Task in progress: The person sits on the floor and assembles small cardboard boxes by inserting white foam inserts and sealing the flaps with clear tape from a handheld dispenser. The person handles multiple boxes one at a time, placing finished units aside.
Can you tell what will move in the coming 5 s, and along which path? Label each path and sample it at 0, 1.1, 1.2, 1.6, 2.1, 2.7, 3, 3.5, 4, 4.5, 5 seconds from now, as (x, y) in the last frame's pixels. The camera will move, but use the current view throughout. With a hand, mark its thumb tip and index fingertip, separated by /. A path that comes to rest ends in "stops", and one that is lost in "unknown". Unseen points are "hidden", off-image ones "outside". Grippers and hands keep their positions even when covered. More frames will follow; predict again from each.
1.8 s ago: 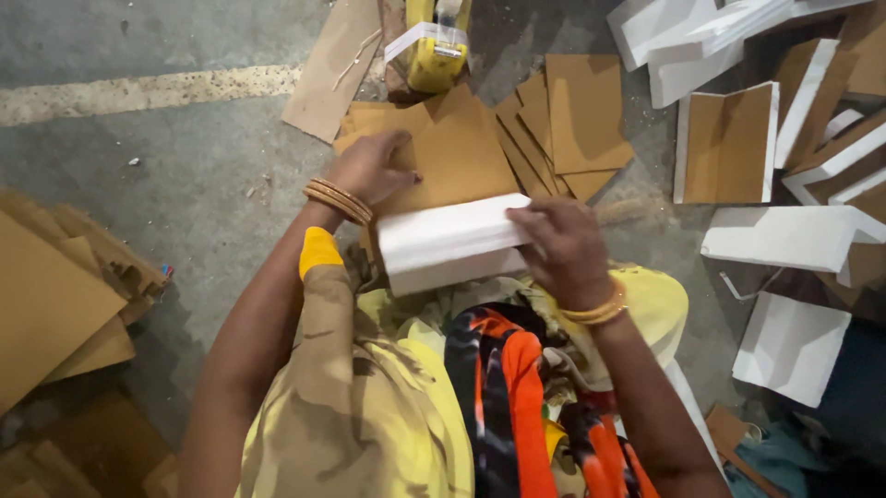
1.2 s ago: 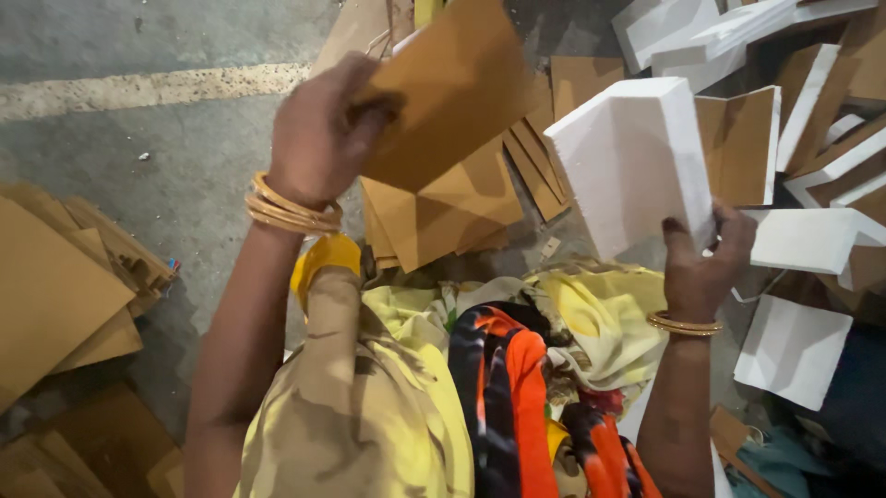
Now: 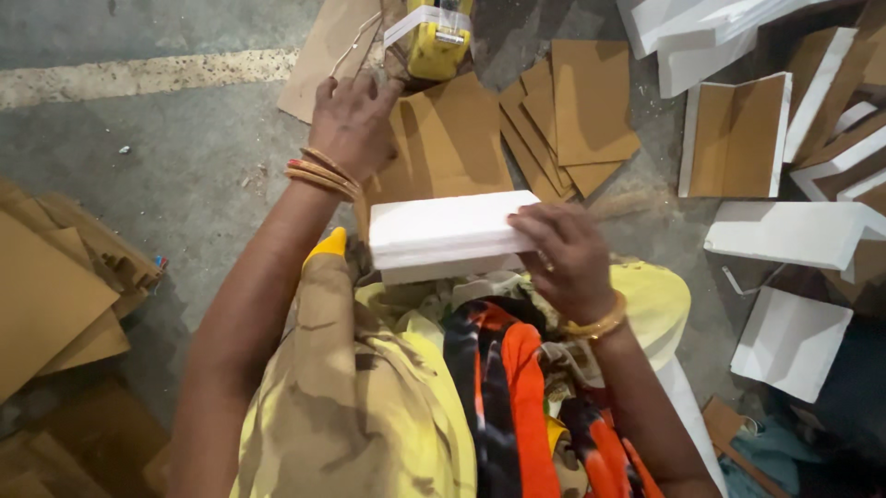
white L-shaped foam insert: (450, 235) (444, 173) (446, 172) (453, 173) (445, 169) (448, 174) (431, 160) (442, 140) (448, 132) (443, 131) (441, 134)
large folded brown cardboard sheet: (436, 152) (459, 125) (461, 126) (516, 183) (518, 173) (519, 183) hidden hidden hidden hidden hidden
small folded brown cardboard sheet: (592, 101) (592, 101) (592, 101) (592, 101) (627, 26) (697, 50) (545, 125) (371, 179) (462, 189) (486, 207) (487, 214)
left hand: (386, 144)/(397, 84) (432, 171)/(428, 120) (433, 170)/(430, 125) (442, 175)/(425, 136) (438, 169)/(418, 131) (443, 172)/(429, 111) (442, 153)/(421, 123) (442, 158)/(429, 123) (403, 188)/(404, 126) (398, 167)/(401, 119) (417, 165)/(406, 125)
right hand: (516, 244)/(516, 217) (477, 161)/(501, 117) (479, 160)/(501, 119) (545, 140)/(560, 112) (561, 111)/(587, 88) (647, 108)/(654, 92) (532, 222)/(532, 199) (429, 248)/(415, 197) (423, 230)/(421, 180) (423, 231)/(430, 179) (485, 144)/(489, 100)

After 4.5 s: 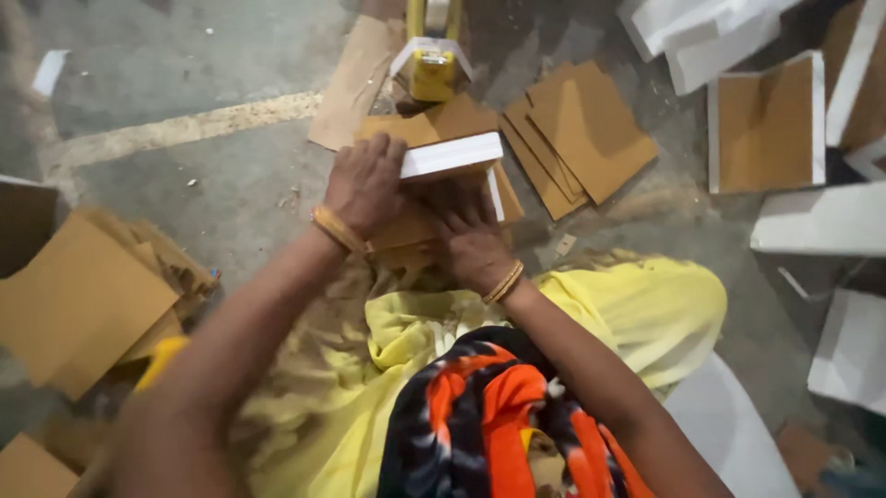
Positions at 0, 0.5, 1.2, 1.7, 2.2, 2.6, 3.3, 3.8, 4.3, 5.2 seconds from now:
white L-shaped foam insert: (440, 159) (436, 162) (428, 162) (423, 159) (421, 148) (416, 147) (420, 143) (411, 142) stops
small folded brown cardboard sheet: (422, 210) (419, 210) (408, 209) (415, 206) (415, 191) (412, 183) (414, 181) (391, 183) (386, 190) (383, 168)
left hand: (399, 193)/(398, 150) (414, 190)/(400, 154) (334, 146)/(357, 159) (329, 142)/(351, 159) (417, 177)/(389, 131) (410, 166)/(395, 133) (405, 171)/(396, 130) (415, 164)/(391, 128) (402, 172)/(392, 128) (391, 157)/(391, 126)
right hand: (428, 253)/(432, 204) (482, 168)/(482, 128) (457, 178)/(480, 139) (453, 182)/(474, 135) (446, 167)/(469, 127) (497, 186)/(513, 165) (519, 119)/(509, 123) (471, 85)/(472, 89) (468, 175)/(472, 166) (442, 90)/(454, 43)

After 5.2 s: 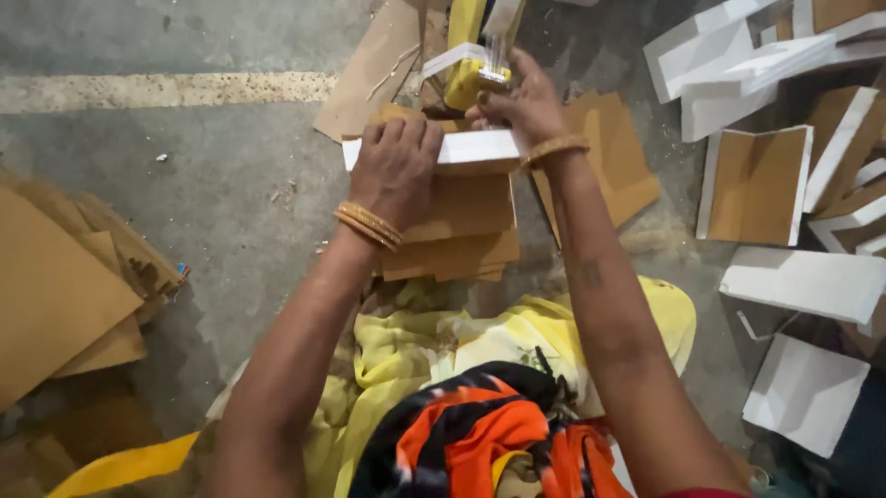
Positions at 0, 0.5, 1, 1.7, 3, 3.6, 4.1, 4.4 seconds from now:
white L-shaped foam insert: (454, 148) (465, 179) (473, 179) (471, 160) (530, 157) (530, 165) (517, 159) (519, 150)
small folded brown cardboard sheet: (464, 202) (469, 232) (473, 229) (468, 214) (540, 213) (550, 214) (510, 209) (508, 206)
left hand: (426, 165)/(432, 132) (440, 179)/(450, 152) (440, 177)/(459, 152) (435, 170)/(455, 145) (453, 175)/(462, 130) (463, 183)/(464, 139) (452, 182)/(457, 137) (455, 181)/(452, 130)
right hand: (482, 97)/(496, 47) (498, 146)/(509, 84) (512, 147)/(510, 124) (483, 194)/(505, 164) (476, 204)/(474, 195) (470, 209)/(466, 195) (495, 98)/(523, 46) (483, 90)/(502, 36)

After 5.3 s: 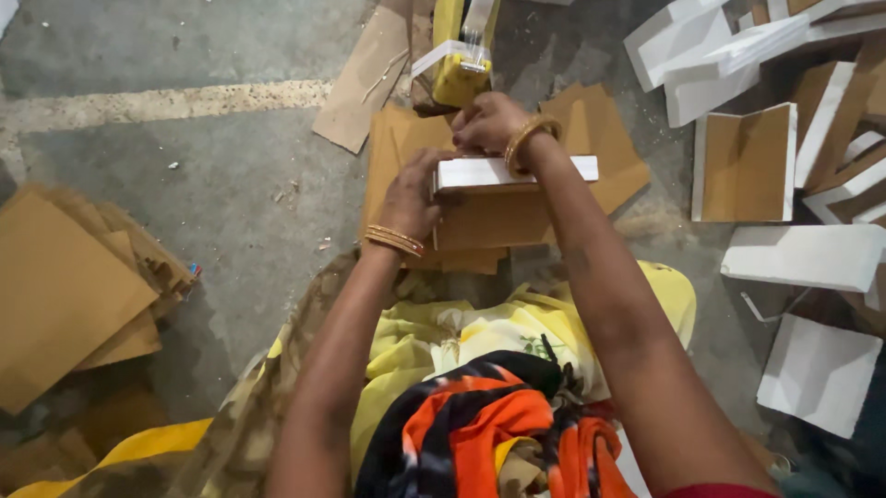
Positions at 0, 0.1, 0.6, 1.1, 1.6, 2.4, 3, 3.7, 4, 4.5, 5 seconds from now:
white L-shaped foam insert: (498, 172) (499, 175) (499, 170) (496, 174) (505, 157) (457, 163) (452, 150) (456, 144) (448, 150) (446, 147) (456, 169)
small folded brown cardboard sheet: (496, 219) (496, 220) (496, 224) (490, 223) (491, 214) (467, 209) (463, 197) (459, 199) (450, 201) (454, 197) (454, 217)
left hand: (451, 201)/(450, 160) (441, 203)/(442, 156) (462, 202)/(461, 148) (447, 182)/(454, 153) (462, 192)/(435, 134) (442, 169)/(445, 137) (443, 161)/(440, 136) (429, 163)/(436, 134) (419, 170)/(432, 136) (424, 169)/(436, 132) (436, 171)/(450, 149)
right hand: (456, 140)/(460, 126) (454, 145)/(451, 133) (462, 139)/(444, 119) (446, 132)/(443, 112) (511, 173)/(511, 124) (535, 153)/(538, 138) (504, 109)/(504, 114) (500, 172)/(504, 151) (486, 185)/(493, 141) (471, 92)/(493, 47) (479, 145)/(495, 99)

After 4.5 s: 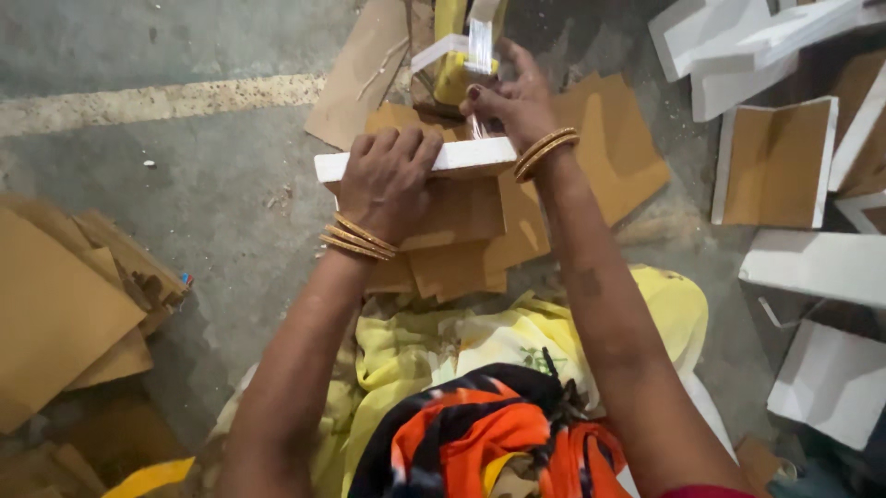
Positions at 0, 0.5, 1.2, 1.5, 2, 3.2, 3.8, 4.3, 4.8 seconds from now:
white L-shaped foam insert: (446, 156) (456, 179) (466, 172) (461, 168) (481, 164) (516, 156) (507, 157) (493, 149) (500, 174)
small folded brown cardboard sheet: (454, 210) (454, 231) (466, 223) (465, 221) (471, 216) (536, 205) (499, 208) (500, 204) (498, 227)
left hand: (422, 179)/(435, 140) (435, 181)/(450, 159) (441, 176)/(455, 154) (436, 175)/(452, 148) (397, 191)/(398, 150) (463, 174)/(449, 136) (448, 181)/(441, 139) (441, 181)/(439, 131) (451, 207)/(462, 154)
right hand: (475, 91)/(500, 40) (482, 148)/(501, 96) (509, 183)/(519, 144) (485, 181)/(494, 153) (559, 154)/(540, 130) (457, 196)/(453, 184) (485, 104)/(509, 45) (470, 114)/(494, 31) (467, 144)/(475, 109)

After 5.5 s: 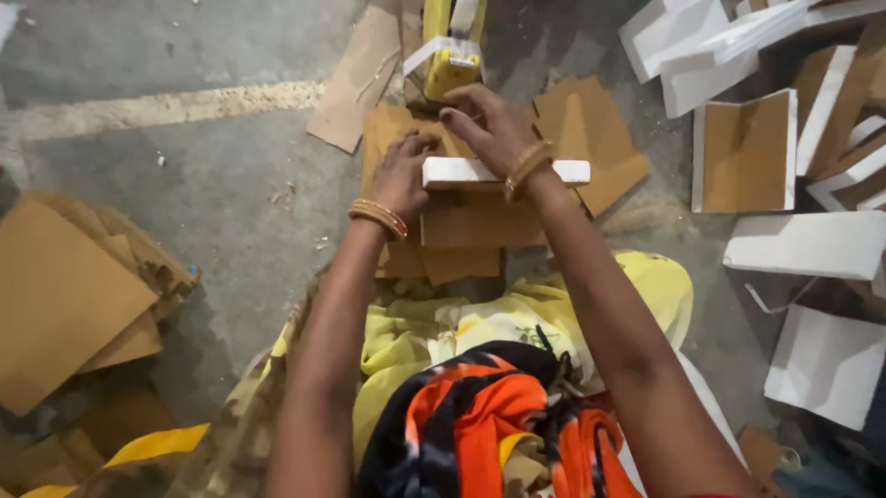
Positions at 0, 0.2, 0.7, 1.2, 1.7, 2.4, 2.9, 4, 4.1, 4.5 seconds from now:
white L-shaped foam insert: (485, 173) (476, 168) (495, 153) (467, 201) (465, 232) (468, 246) (467, 245) (484, 185) (489, 144) hidden
large folded brown cardboard sheet: hidden hidden hidden (468, 176) (475, 195) (475, 206) (466, 203) (482, 162) hidden hidden
small folded brown cardboard sheet: (482, 219) (483, 218) (500, 199) (455, 233) hidden hidden hidden (479, 220) (498, 192) hidden
left hand: (432, 179)/(439, 151) (427, 184)/(431, 153) (440, 195)/(426, 148) (410, 188)/(408, 166) (409, 185)/(414, 165) (411, 186)/(419, 168) (408, 191)/(419, 161) (413, 189)/(394, 137) (406, 188)/(382, 145) (412, 187)/(398, 153)
right hand: (446, 124)/(450, 104) (491, 178)/(493, 133) (554, 174)/(541, 134) (541, 175)/(532, 138) (523, 238)/(530, 170) (521, 221)/(527, 171) (500, 178)/(512, 150) (544, 205)/(538, 160) (554, 172)/(553, 131) (397, 139)/outside

